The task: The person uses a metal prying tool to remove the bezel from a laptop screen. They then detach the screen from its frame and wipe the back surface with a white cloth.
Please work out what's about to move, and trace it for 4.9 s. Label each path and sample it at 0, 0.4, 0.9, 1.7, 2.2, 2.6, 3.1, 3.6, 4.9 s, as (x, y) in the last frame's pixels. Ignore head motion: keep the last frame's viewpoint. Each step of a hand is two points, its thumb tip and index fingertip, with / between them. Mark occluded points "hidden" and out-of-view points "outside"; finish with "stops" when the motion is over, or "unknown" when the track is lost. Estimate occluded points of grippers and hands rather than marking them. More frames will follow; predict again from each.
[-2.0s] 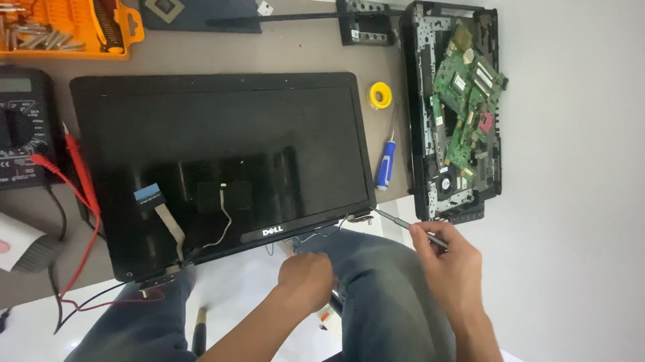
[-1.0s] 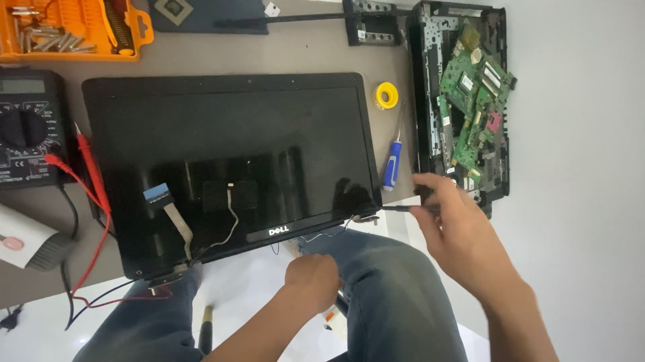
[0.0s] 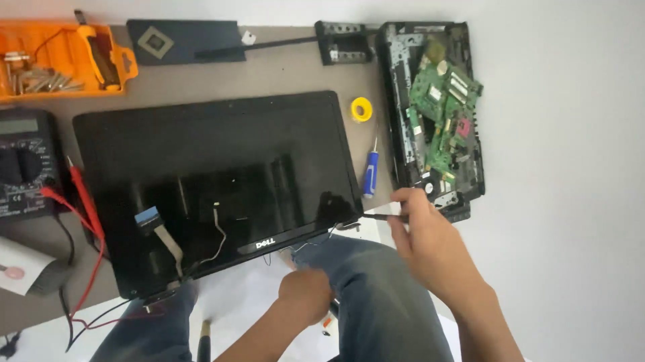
slim metal prying screwdriver: (389, 217) (395, 214) (393, 219) (398, 226) (397, 227) (401, 228) (342, 218) (189, 150) (235, 220)
left hand: (317, 299)/(319, 304) (322, 323)/(324, 316) (320, 309)/(321, 318) (322, 309)/(324, 314) (316, 309)/(321, 312) (318, 308)/(324, 315) (335, 305)/(324, 306) (316, 303)/(317, 310) (322, 302)/(321, 297)
right hand: (401, 225)/(397, 203) (395, 232)/(392, 193) (399, 222)/(405, 198) (409, 229)/(405, 226) (409, 231)/(405, 229) (415, 233)/(410, 235) (359, 220)/(356, 216) (206, 144)/(209, 149) (255, 219)/(250, 216)

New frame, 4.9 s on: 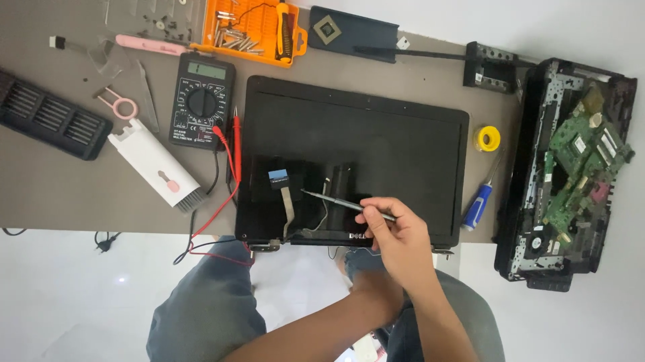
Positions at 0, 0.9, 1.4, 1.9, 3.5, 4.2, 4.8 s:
slim metal prying screwdriver: (349, 204) (345, 195) (295, 86) (225, 25) (239, 52) (241, 59) (241, 59)
left hand: (386, 314)/(383, 308) (393, 317)/(393, 305) (401, 340)/(400, 330) unknown
right hand: (369, 210)/(361, 206) (364, 199)/(353, 197) (295, 82)/(290, 85) (227, 11)/(234, 19) (257, 50)/(258, 46) (459, 178)/(471, 177) (462, 166)/(478, 171)

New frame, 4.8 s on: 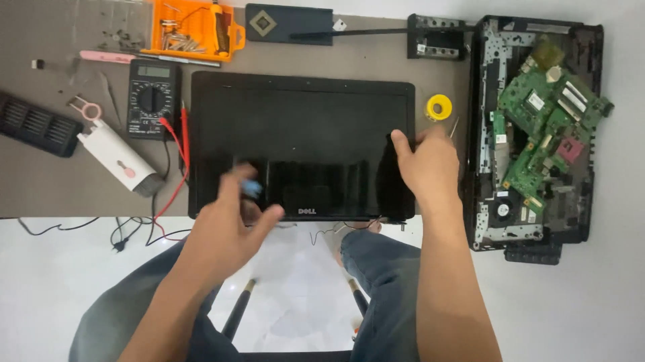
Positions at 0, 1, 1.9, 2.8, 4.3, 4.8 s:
black Dell laptop screen with bezel: (302, 147) (297, 152) (294, 152) (243, 161) (253, 157) (256, 153)
left hand: (275, 215)/(246, 178) (195, 182)/(178, 180) (198, 183)/(186, 180) (199, 198)/(188, 196) (210, 194)/(196, 193) (204, 194)/(190, 193)
right hand: (398, 136)/(421, 141) (397, 137)/(424, 139) (404, 132)/(428, 139) (226, 93)/(235, 85) (278, 93)/(266, 75) (350, 98)/(342, 80)

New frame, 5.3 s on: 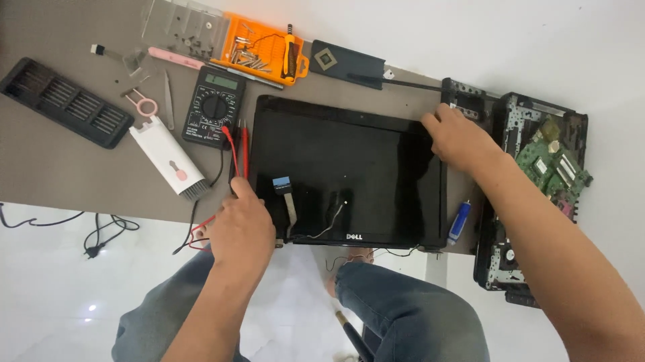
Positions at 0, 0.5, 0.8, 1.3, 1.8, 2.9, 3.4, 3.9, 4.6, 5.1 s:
left hand: (257, 204)/(241, 199) (257, 202)/(241, 198) (257, 204)/(241, 200) (258, 205)/(242, 201) (258, 206)/(242, 200) (260, 204)/(243, 197) (258, 204)/(246, 200) (266, 212)/(253, 205) stops
right hand: (439, 142)/(434, 126) (442, 141)/(445, 124) (446, 148)/(448, 154) (439, 151)/(459, 141) (443, 160)/(452, 168) (439, 170)/(448, 173) (440, 172)/(458, 163) (338, 248)/(341, 229) (379, 253)/(383, 232) (399, 255)/(407, 242)

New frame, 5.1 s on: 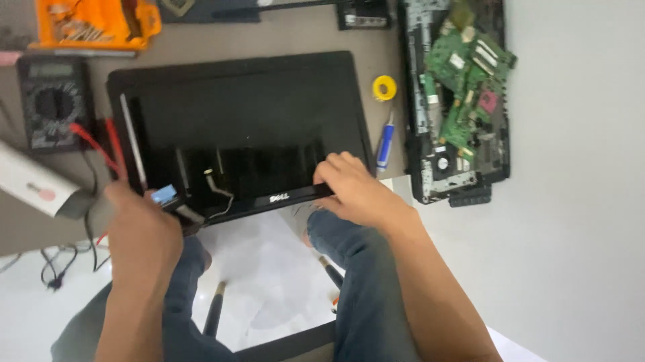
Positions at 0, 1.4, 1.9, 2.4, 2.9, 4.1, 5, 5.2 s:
left hand: (148, 201)/(138, 200) (331, 197)/(332, 179) (329, 199)/(329, 182) (330, 197)/(327, 183) (329, 191)/(329, 182) (333, 194)/(328, 183) (338, 192)/(330, 180) (339, 192)/(329, 179)
right hand: (318, 202)/(321, 187) (366, 163)/(378, 162) (368, 163)/(378, 161) (369, 162)/(377, 159) (369, 163)/(378, 159) (362, 180)/(362, 201) (365, 167)/(374, 173) (366, 164)/(377, 174)

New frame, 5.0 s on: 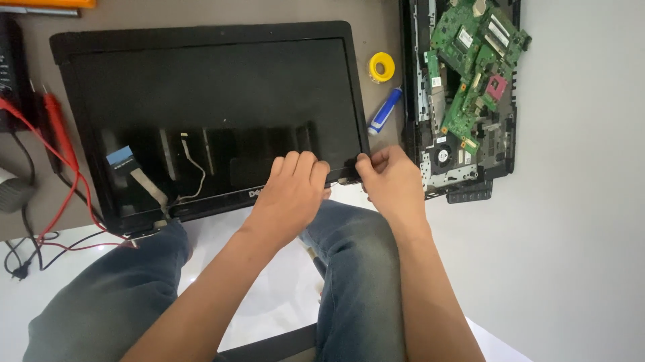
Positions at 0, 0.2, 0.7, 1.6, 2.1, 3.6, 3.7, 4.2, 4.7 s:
black Dell laptop screen with bezel: (217, 123) (215, 123) (217, 122) (215, 128) (214, 126) (230, 114) (228, 111) (256, 103) (256, 102)
right hand: (361, 159)/(371, 166) (363, 156)/(374, 166) (364, 160)/(374, 167) (363, 162)/(374, 160) (363, 160)/(376, 163) (388, 155)/(374, 166) (382, 152)/(373, 168) (388, 148)/(378, 171) (395, 129)/(374, 159)

